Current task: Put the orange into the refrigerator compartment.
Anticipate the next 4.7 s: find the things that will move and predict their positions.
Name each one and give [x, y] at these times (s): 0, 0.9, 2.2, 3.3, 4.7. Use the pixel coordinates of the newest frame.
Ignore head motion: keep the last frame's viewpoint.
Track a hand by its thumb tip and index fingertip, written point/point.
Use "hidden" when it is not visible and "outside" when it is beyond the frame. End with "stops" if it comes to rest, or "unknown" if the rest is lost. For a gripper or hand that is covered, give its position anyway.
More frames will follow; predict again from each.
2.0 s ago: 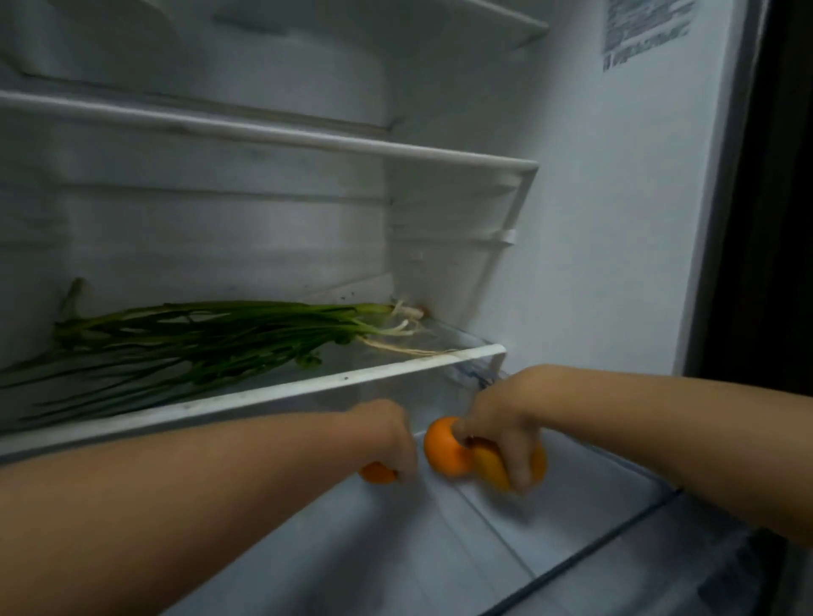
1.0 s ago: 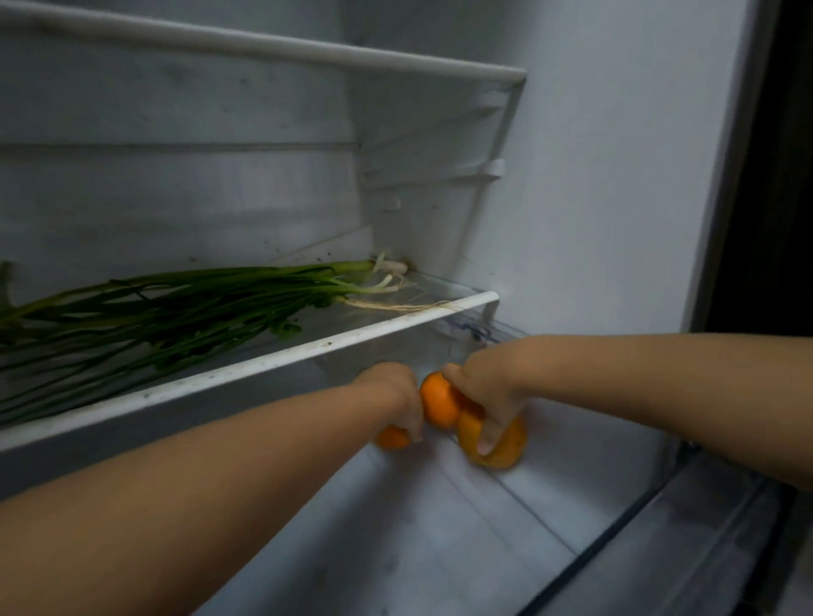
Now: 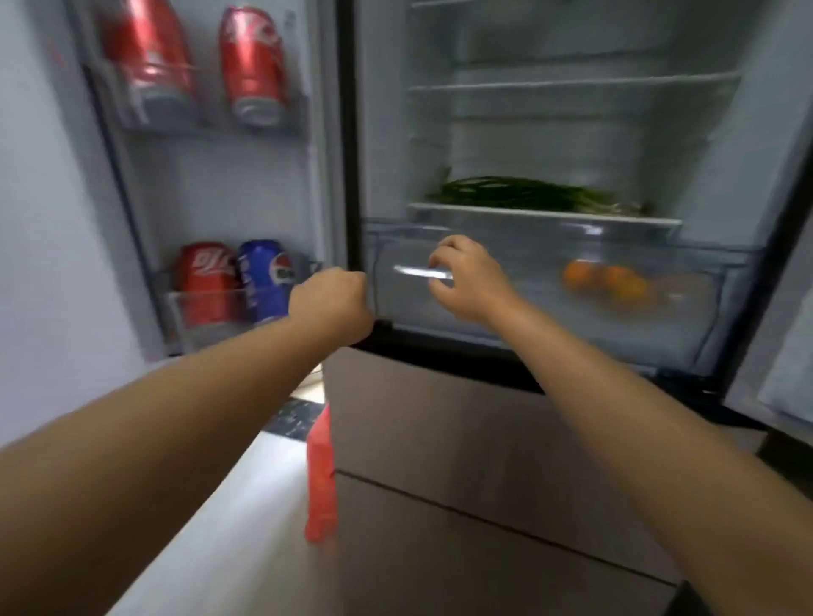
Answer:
right hand: [430, 274]/[430, 260] outside outside outside outside

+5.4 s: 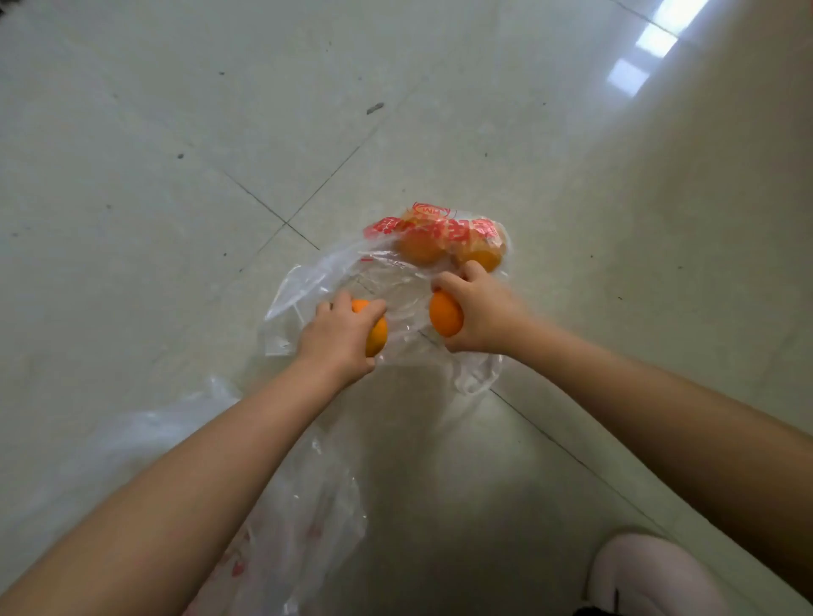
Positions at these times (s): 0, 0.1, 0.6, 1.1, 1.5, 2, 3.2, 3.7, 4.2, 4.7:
left hand: [377, 357]/[382, 301] [395, 367]/[391, 299] unknown

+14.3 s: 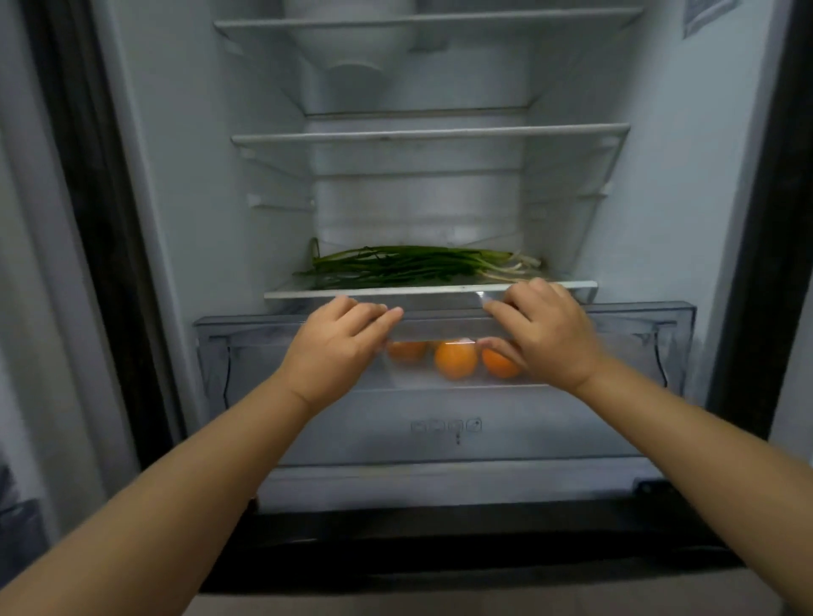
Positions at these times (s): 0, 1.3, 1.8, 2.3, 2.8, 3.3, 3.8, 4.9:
clear refrigerator drawer: [445, 385] [395, 335] [395, 335] [395, 335] [395, 335] [395, 335] [395, 335] hidden
left refrigerator door: [38, 356] [38, 356] [38, 356] [38, 356] [38, 356] [38, 356] hidden [215, 215]
left hand: [378, 315]/[393, 300] [665, 419]/[646, 412] outside outside outside outside outside [368, 425]/[339, 344]
right hand: [470, 320]/[489, 302] outside outside unknown

